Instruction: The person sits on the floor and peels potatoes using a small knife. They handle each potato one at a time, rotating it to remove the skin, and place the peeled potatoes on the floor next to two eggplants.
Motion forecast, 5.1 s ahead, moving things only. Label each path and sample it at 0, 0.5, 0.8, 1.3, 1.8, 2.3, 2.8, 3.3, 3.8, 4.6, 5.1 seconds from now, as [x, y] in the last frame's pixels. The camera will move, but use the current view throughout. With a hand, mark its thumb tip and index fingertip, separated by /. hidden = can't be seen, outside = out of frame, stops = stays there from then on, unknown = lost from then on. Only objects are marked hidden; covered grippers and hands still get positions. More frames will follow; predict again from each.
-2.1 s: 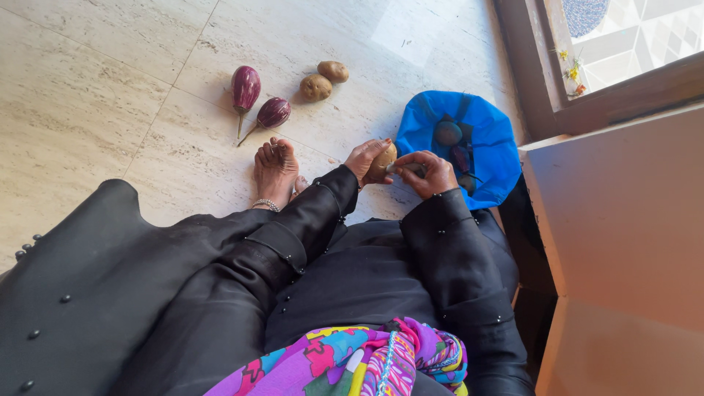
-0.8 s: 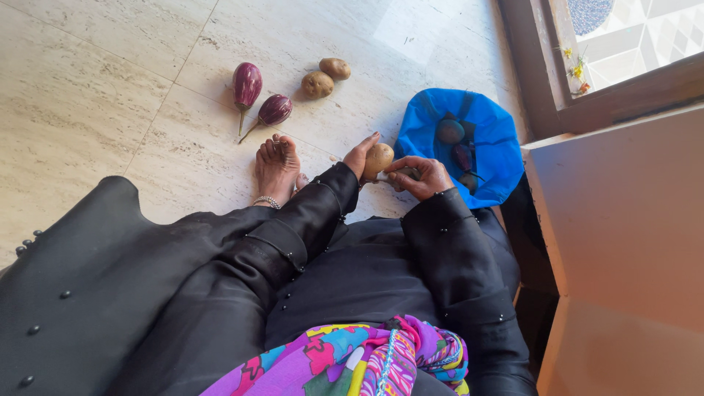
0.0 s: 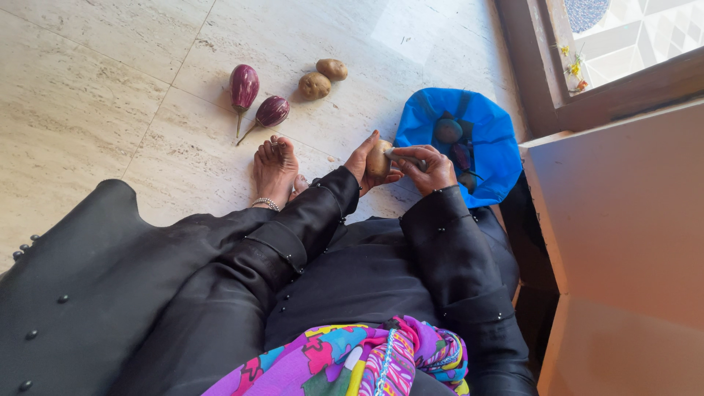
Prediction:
small grey knife: [407, 158] [396, 175] [409, 160] [407, 158] [398, 173] [410, 156] [402, 165] [406, 162] [414, 154] [401, 168] [417, 150]
left hand: [373, 130]/[394, 149] [385, 142]/[389, 141] [387, 142]/[394, 150] [379, 136]/[389, 143] [372, 134]/[378, 140] [385, 137]/[395, 161] [382, 135]/[381, 145] [381, 137]/[390, 152] [378, 133]/[393, 152] [366, 134]/[385, 136] [380, 137]/[391, 148]
right hand: [400, 162]/[397, 151] [389, 180]/[387, 172] [402, 161]/[400, 155] [402, 162]/[398, 152] [391, 178]/[389, 171] [408, 154]/[402, 146] [394, 169]/[389, 159] [401, 162]/[398, 154] [408, 158]/[404, 145] [397, 171]/[391, 162] [415, 153]/[407, 141]

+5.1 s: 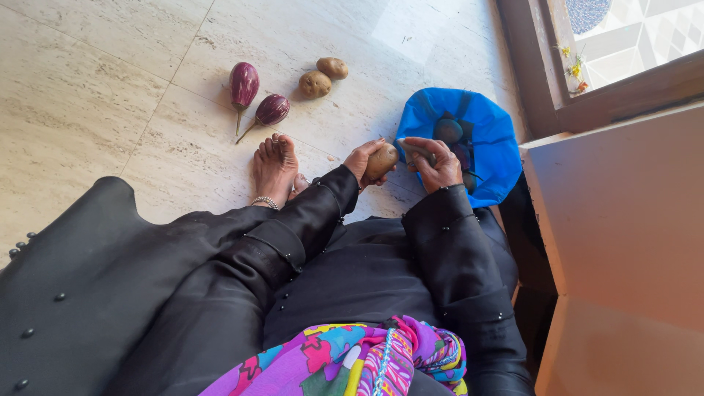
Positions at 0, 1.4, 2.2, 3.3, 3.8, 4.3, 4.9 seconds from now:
small grey knife: [417, 151] [417, 151] [414, 155] [413, 157] [409, 158] [397, 170] [409, 160]
left hand: [380, 137]/[390, 148] [384, 143]/[395, 151] [387, 144]/[388, 146] [376, 133]/[389, 146] [377, 134]/[390, 141] [368, 134]/[379, 129] [374, 133]/[391, 148]
right hand: [415, 153]/[407, 141] [415, 153]/[408, 142] [408, 160]/[404, 144] [414, 156]/[404, 146] [406, 160]/[400, 146] [393, 173]/[385, 166] [411, 161]/[401, 151]

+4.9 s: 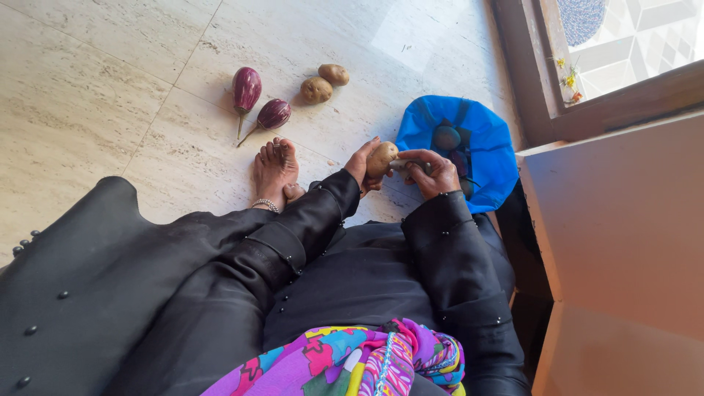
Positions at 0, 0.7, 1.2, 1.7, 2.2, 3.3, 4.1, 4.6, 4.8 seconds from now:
brown potato: [381, 160] [386, 163] [383, 158] [385, 173] [376, 154] [378, 168] [378, 170] [389, 166] [386, 158]
small grey knife: [409, 164] [416, 157] [395, 178] [415, 159] [403, 167] [407, 163] [401, 168] [414, 155] [414, 156]
left hand: [375, 136]/[391, 152] [387, 143]/[397, 152] [381, 139]/[387, 143] [390, 151]/[401, 165] [365, 133]/[376, 142] [374, 143]/[387, 157] [381, 145]/[391, 163] [400, 158]/[396, 157] [400, 158]/[391, 152]
right hand: [411, 165]/[401, 155] [405, 159]/[408, 150] [387, 182]/[387, 174] [407, 163]/[408, 156] [395, 175]/[395, 166] [401, 167]/[398, 156] [396, 169]/[392, 162] [405, 160]/[407, 149] [402, 161]/[406, 152]

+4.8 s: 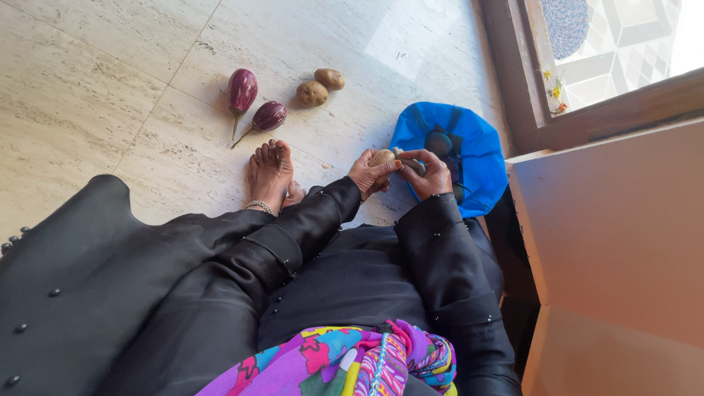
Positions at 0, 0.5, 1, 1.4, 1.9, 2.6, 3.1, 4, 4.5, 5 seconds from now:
brown potato: [382, 163] [376, 159] [379, 177] [383, 167] [377, 164] [372, 179] [374, 167] [376, 181] [372, 168] [372, 182]
small grey knife: [410, 162] [396, 177] [409, 166] [411, 165] [395, 181] [402, 166] [401, 172] [404, 167] [391, 181] [393, 179]
left hand: [396, 163]/[386, 157] [387, 153]/[377, 153] [385, 153]/[387, 168] [370, 144]/[389, 156] [371, 146]/[375, 146] [379, 151]/[387, 172] [376, 141]/[383, 156] [382, 155]/[390, 169] [373, 148]/[373, 154] [385, 163]/[386, 166]
right hand: [398, 166]/[403, 157] [386, 181]/[388, 177] [403, 166]/[403, 158] [403, 169]/[403, 159] [385, 188]/[386, 179] [397, 168]/[393, 161] [392, 176]/[391, 167] [401, 170]/[397, 162] [385, 186]/[380, 180] [386, 182]/[385, 175]

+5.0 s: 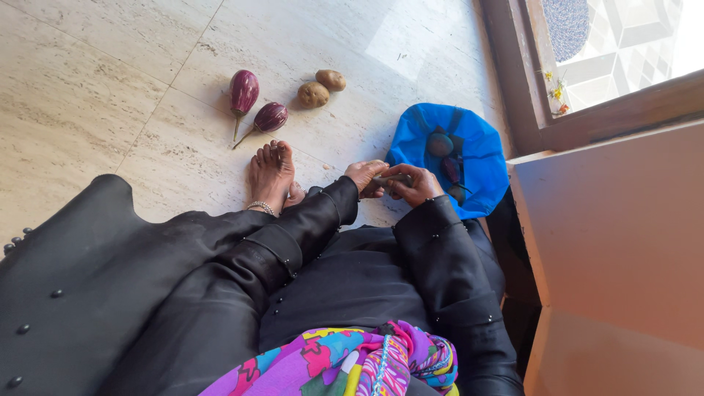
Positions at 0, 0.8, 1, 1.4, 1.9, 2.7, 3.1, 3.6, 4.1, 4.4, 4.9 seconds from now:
brown potato: [372, 183] [374, 167] [375, 166] [373, 181] [375, 175] [383, 172] [388, 172] [383, 163] [376, 155] [376, 155] [381, 167]
small grey knife: [393, 179] [404, 167] [402, 171] [398, 172] [405, 166] [405, 168] [410, 162] [411, 163] [397, 173] [390, 180] [397, 174]
left hand: [385, 163]/[386, 166] [370, 144]/[381, 156] [369, 143]/[375, 151] [383, 155]/[385, 167] [379, 149]/[387, 165] [394, 190]/[387, 160] [392, 175]/[393, 166] [381, 147]/[389, 151] [380, 146]/[377, 148] [376, 146]/[378, 148] [383, 152]/[389, 156]
right hand: [386, 182]/[385, 175] [396, 170]/[396, 163] [394, 175]/[392, 168] [392, 171]/[390, 165] [397, 169]/[396, 161] [400, 171]/[398, 164] [405, 162]/[402, 155] [401, 166]/[403, 155] [394, 178]/[386, 168] [390, 185]/[379, 177] [396, 176]/[388, 170]

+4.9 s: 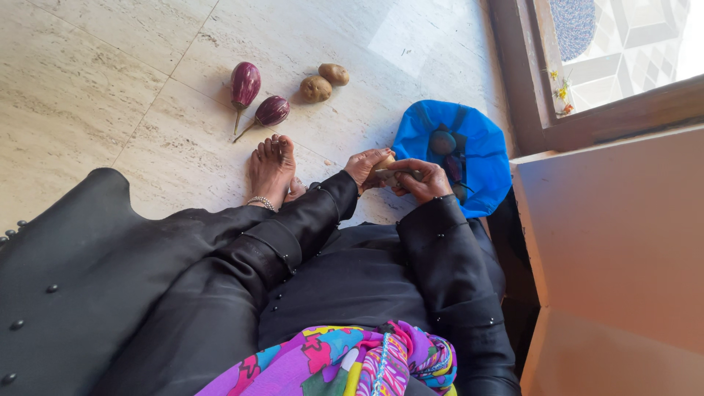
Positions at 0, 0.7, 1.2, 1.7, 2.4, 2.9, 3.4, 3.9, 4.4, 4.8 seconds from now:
small grey knife: [399, 173] [410, 161] [397, 176] [397, 175] [402, 167] [405, 169] [410, 164] [400, 170] [407, 163] [393, 181]
left hand: [386, 150]/[392, 154] [383, 145]/[389, 153] [370, 135]/[377, 145] [373, 140]/[381, 157] [378, 140]/[380, 153] [386, 151]/[382, 152] [382, 148]/[392, 151] [382, 149]/[383, 150] [382, 150]/[389, 157] [375, 144]/[380, 145]
right hand: [398, 174]/[390, 168] [402, 165]/[403, 155] [395, 178]/[388, 172] [397, 173]/[392, 169] [397, 175]/[394, 162] [398, 173]/[396, 168] [406, 167]/[402, 156] [398, 174]/[393, 166] [405, 168]/[399, 158] [392, 185]/[384, 176]

